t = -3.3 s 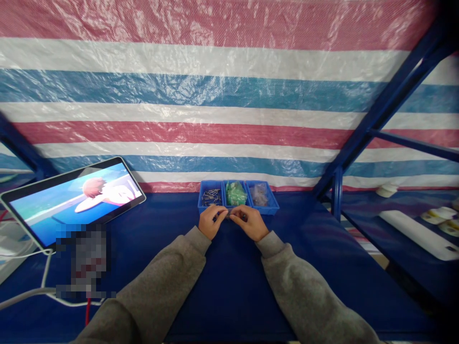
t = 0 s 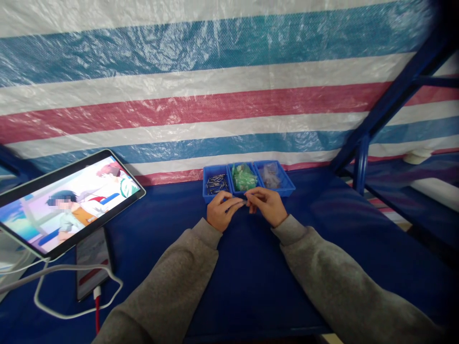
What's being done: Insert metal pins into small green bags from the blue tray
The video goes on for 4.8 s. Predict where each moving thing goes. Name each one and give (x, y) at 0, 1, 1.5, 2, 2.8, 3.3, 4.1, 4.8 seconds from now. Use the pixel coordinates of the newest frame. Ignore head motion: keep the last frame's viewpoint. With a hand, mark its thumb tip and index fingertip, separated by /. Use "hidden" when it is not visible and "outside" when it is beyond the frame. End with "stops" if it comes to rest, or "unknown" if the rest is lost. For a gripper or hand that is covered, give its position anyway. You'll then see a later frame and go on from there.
small clear plastic bag: (245, 201) (243, 200) (240, 198) (241, 196) (241, 195) (265, 178) hidden hidden
left hand: (242, 205)/(243, 200) (241, 202)/(241, 201) (238, 200)/(238, 198) (237, 200)/(237, 194) (237, 201)/(237, 199) (229, 195)/(231, 192) (232, 206)/(226, 208) (234, 205)/(233, 206)
right hand: (248, 196)/(245, 195) (247, 198)/(246, 201) (245, 200)/(244, 199) (246, 201)/(244, 202) (247, 198)/(244, 198) (268, 180)/(265, 180) (251, 205)/(249, 204) (247, 202)/(246, 203)

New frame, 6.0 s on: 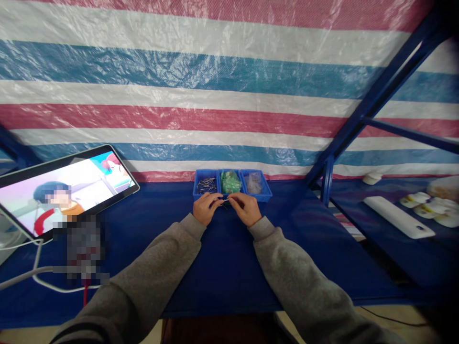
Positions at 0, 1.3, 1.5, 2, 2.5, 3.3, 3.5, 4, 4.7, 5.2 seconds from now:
thin metal pin: (225, 200) (223, 197) (223, 197) (224, 199) (225, 198) (222, 201) (225, 199) (223, 201) (212, 180) hidden
left hand: (223, 202)/(223, 197) (219, 200)/(220, 198) (219, 201)/(220, 199) (221, 202)/(222, 200) (221, 202)/(223, 200) (221, 202)/(220, 197) (221, 201)/(222, 200) (220, 202)/(221, 202) (214, 188)/(217, 176) (215, 200)/(220, 200)
right hand: (231, 200)/(227, 200) (226, 194)/(228, 201) (226, 198)/(226, 203) (227, 200)/(229, 209) (230, 197)/(232, 206) (228, 202)/(226, 203) (230, 199)/(228, 203) (228, 201)/(226, 205) (229, 199)/(230, 205) (225, 211)/(227, 208)

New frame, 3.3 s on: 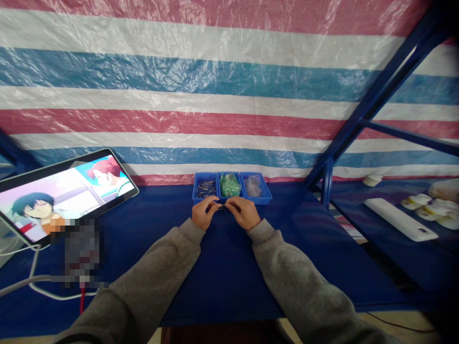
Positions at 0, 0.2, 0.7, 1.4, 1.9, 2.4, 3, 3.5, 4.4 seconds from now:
thin metal pin: (222, 204) (224, 203) (223, 204) (211, 183) hidden hidden hidden hidden hidden
left hand: (220, 206)/(219, 201) (220, 205)/(221, 203) (220, 205)/(220, 206) (213, 191)/(217, 180) (214, 204)/(219, 203) (214, 204)/(219, 204) (214, 205)/(219, 205) (219, 204)/(221, 197) (218, 203)/(219, 202)
right hand: (227, 205)/(225, 207) (229, 202)/(228, 206) (227, 205)/(226, 209) (228, 202)/(230, 208) (224, 215)/(227, 211) (225, 212)/(227, 212) (228, 212)/(230, 211) (230, 207)/(231, 207) (227, 204)/(227, 203)

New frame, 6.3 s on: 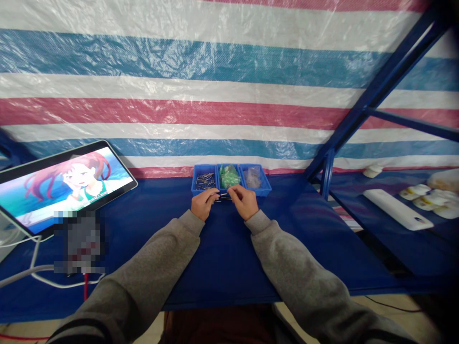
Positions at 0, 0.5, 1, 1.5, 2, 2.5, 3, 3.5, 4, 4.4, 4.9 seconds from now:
thin metal pin: (223, 194) (222, 193) (220, 195) (219, 196) (208, 177) hidden hidden hidden hidden hidden hidden
left hand: (217, 195)/(220, 192) (219, 198)/(220, 194) (217, 196)/(217, 196) (218, 197)/(218, 197) (209, 184)/(210, 179) (215, 195)/(220, 192) (218, 196)/(218, 195) (217, 196)/(218, 195) (218, 198)/(219, 197) (218, 198)/(218, 201) (220, 197)/(220, 197)
right hand: (230, 190)/(228, 194) (227, 192)/(226, 198) (224, 196)/(224, 202) (223, 197)/(222, 201) (225, 196)/(226, 200) (219, 204)/(220, 203) (228, 194)/(228, 194) (226, 196)/(225, 195) (227, 193)/(226, 198) (225, 195)/(224, 198) (226, 194)/(227, 204)

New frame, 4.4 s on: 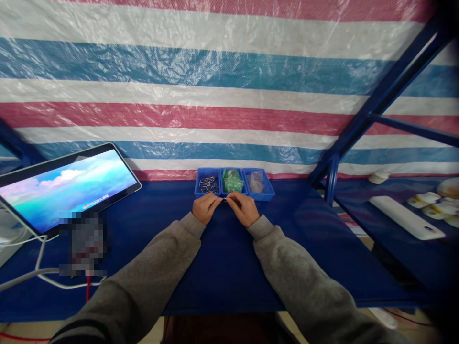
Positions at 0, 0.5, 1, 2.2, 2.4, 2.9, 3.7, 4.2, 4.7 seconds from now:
thin metal pin: (224, 199) (226, 199) (226, 199) (223, 198) (223, 200) (220, 194) (213, 183) hidden hidden
left hand: (221, 201)/(221, 204) (223, 201)/(224, 200) (224, 202)/(223, 201) (220, 200)/(221, 203) (220, 199)/(220, 204) (219, 200)/(224, 195) (213, 190)/(216, 184) (216, 191)/(218, 183) (217, 198)/(221, 195)
right hand: (229, 199)/(227, 202) (229, 198)/(230, 208) (233, 195)/(231, 204) (228, 200)/(228, 202) (227, 201)/(227, 206) (227, 200)/(230, 211) (240, 202)/(242, 204) (248, 214)/(251, 210) (229, 206)/(228, 206)

